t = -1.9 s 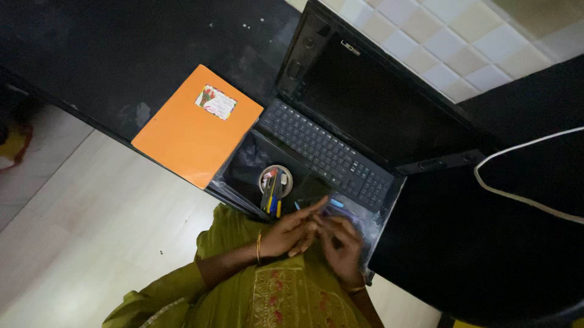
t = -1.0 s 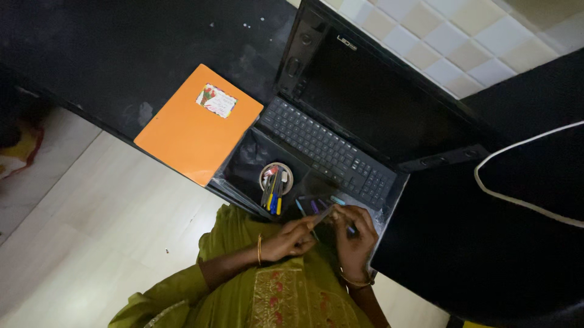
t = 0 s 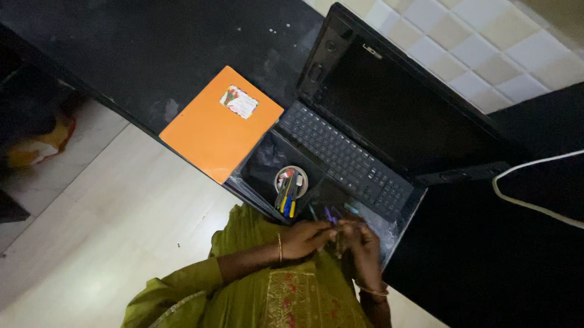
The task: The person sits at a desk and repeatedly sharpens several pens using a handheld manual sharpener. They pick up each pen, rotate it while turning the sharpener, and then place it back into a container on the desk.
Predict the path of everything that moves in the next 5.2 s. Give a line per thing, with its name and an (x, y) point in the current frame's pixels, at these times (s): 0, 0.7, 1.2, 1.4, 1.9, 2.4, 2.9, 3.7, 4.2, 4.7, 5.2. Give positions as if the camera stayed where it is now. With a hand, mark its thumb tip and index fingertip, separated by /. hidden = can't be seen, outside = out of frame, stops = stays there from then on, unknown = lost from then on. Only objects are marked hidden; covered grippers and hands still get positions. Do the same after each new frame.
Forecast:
yellow pencil: (287, 195) (287, 195) (287, 195) (288, 196) (321, 212) (311, 210) (297, 200) (316, 208) (312, 207) (326, 210) (329, 208)
small dark olive cloth: (341, 236) (353, 224) (356, 228) (356, 222) (346, 217) (318, 219) (329, 224) (314, 213) (310, 212) (338, 199) (336, 202)
left hand: (334, 235)/(334, 237) (260, 190)/(275, 178) (272, 195)/(289, 183) (279, 196)/(290, 191) (312, 202)/(314, 201) (308, 201)/(308, 201) (295, 187)/(301, 187) (311, 217)/(324, 209) (306, 216)/(319, 208) (318, 220)/(321, 186) (322, 218)/(321, 179)
right hand: (348, 228)/(342, 224) (349, 225)/(355, 217) (350, 224)/(352, 216) (359, 224)/(362, 214) (349, 220)/(349, 208) (326, 226)/(322, 213) (339, 231)/(337, 219) (325, 222)/(323, 212) (318, 225)/(315, 213) (347, 202)/(345, 190) (339, 208)/(340, 199)

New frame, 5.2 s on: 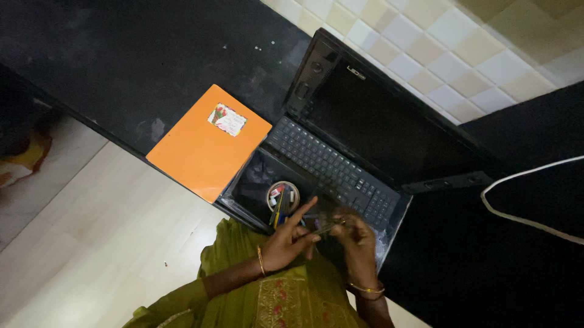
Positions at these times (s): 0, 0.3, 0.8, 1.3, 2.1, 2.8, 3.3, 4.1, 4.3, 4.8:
yellow pencil: (324, 229) (324, 228) (342, 224) (365, 238) hidden hidden hidden hidden hidden hidden
blue pen: (286, 213) (286, 213) (286, 213) (286, 213) (286, 213) (289, 217) (292, 206) (323, 244) (324, 243) (311, 237)
blue pen cap: (283, 227) (283, 227) (283, 227) (283, 227) (283, 227) (287, 230) (292, 198) (335, 240) (348, 237) (354, 250)
small dark olive cloth: (330, 220) (325, 224) (324, 228) (365, 251) (362, 251) (357, 246) (360, 246) (348, 249) (351, 251) (358, 255)
left hand: (316, 238)/(314, 198) (318, 239)/(314, 200) (313, 233)/(309, 220) (295, 212)/(298, 202) (273, 207)/(277, 190) (273, 212)/(288, 206) (291, 207)/(293, 202) (322, 247)/(325, 240) (325, 244)/(329, 234) (311, 229)/(319, 209)
right hand: (333, 227)/(334, 218) (321, 233)/(319, 226) (321, 232)/(319, 225) (361, 245)/(366, 246) (357, 254)/(365, 252) (348, 245)/(356, 235) (346, 243)/(353, 231) (331, 244)/(333, 233) (346, 237)/(344, 229) (348, 254)/(355, 253)

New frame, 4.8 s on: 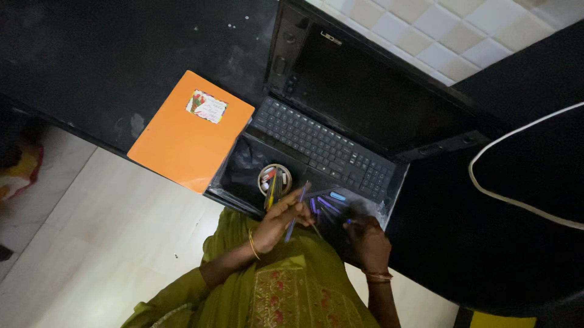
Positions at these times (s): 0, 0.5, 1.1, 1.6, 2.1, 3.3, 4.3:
blue pen: (297, 213) (306, 204) (306, 209) (311, 207) (320, 207) (330, 201) (313, 224)
small dark olive cloth: (355, 227) (357, 224) (314, 200) (320, 198) (328, 199) (315, 210) (359, 218)
left hand: (301, 205)/(309, 184) (305, 209)/(313, 190) (308, 213)/(313, 217) (310, 215)/(319, 212) (312, 214)/(312, 222) (308, 210)/(312, 200) (311, 203)/(321, 201)
right hand: (345, 226)/(352, 225) (352, 229)/(362, 225) (324, 217)/(312, 203) (328, 214)/(317, 201) (337, 208)/(329, 195) (320, 213)/(315, 204) (363, 228)/(355, 220)

